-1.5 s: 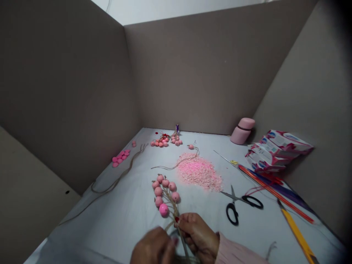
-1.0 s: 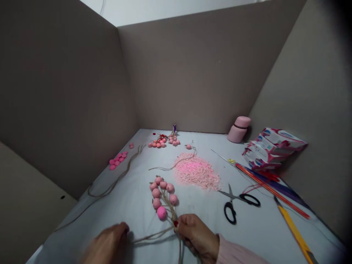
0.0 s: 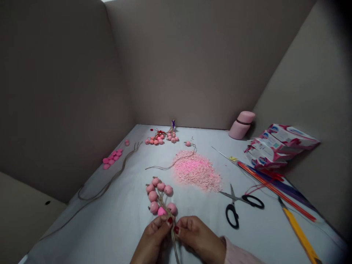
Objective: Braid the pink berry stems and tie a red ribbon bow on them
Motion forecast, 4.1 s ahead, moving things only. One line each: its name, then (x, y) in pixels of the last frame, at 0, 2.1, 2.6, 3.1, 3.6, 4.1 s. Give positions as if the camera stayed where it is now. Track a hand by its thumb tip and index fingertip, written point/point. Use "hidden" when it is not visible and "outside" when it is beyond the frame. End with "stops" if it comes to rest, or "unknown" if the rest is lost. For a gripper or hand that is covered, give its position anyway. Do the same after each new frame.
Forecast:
bunch of pink berry stems: (163, 206) (161, 209) (155, 200) (150, 194) stops
single pink berry on twine stem: (193, 147) (193, 147) (193, 147) (190, 143) (198, 137) (168, 190)
right hand: (173, 229)/(178, 236) (170, 205)/(170, 204) (176, 157)/(177, 152) (189, 133)/(190, 132) (202, 132)/(198, 135) (175, 199)/(170, 205)

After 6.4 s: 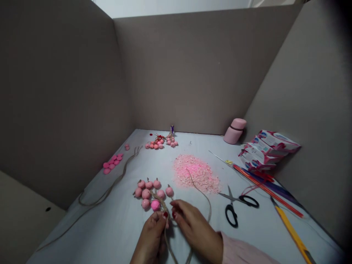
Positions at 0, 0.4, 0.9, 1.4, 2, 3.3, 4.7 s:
single pink berry on twine stem: (172, 198) (172, 198) (172, 198) (172, 198) (174, 200) (170, 208) (168, 213)
left hand: (169, 212)/(166, 222) (167, 217)/(167, 226) (165, 237)/(170, 234) unknown
right hand: (176, 215)/(170, 210) (166, 225)/(167, 232) (166, 222)/(168, 230) (165, 222)/(172, 229) (180, 213)/(178, 219) (176, 225)/(175, 230) (178, 237)/(172, 229)

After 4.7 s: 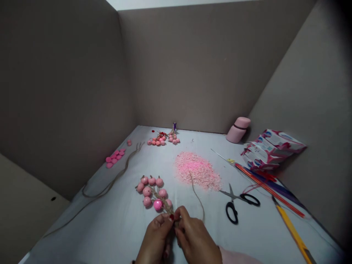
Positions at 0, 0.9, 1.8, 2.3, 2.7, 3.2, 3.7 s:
left hand: (175, 213)/(176, 221) (176, 215)/(173, 221) (167, 222)/(170, 230) unknown

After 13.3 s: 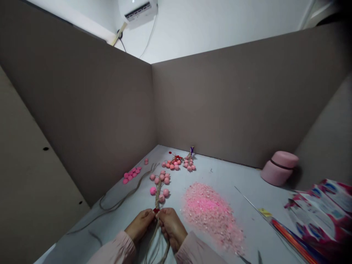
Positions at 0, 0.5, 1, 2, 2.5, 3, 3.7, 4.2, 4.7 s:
bunch of pink berry stems: (159, 191) (160, 191) (159, 194) (158, 195) (159, 194) (159, 194) (158, 196) (159, 199) (160, 199)
right hand: (157, 213)/(158, 218) (162, 218)/(162, 223) (157, 249)/(158, 256) (157, 223)/(160, 227) (158, 221)/(163, 226) (160, 223)/(163, 226) (161, 237)/(159, 243) (163, 261)/outside outside

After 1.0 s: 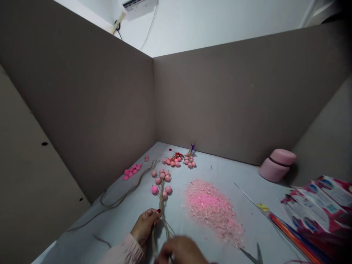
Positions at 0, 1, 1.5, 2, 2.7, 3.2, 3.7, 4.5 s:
bunch of pink berry stems: (162, 190) (161, 192) (162, 190) (161, 190) (161, 193) (162, 195) stops
right hand: (161, 244)/(163, 250) (160, 218)/(163, 222) (161, 216)/(166, 221) (162, 219)/(167, 222) (164, 232)/(163, 238) (167, 255)/(162, 263) (160, 259)/(159, 261) (160, 229)/(163, 237)

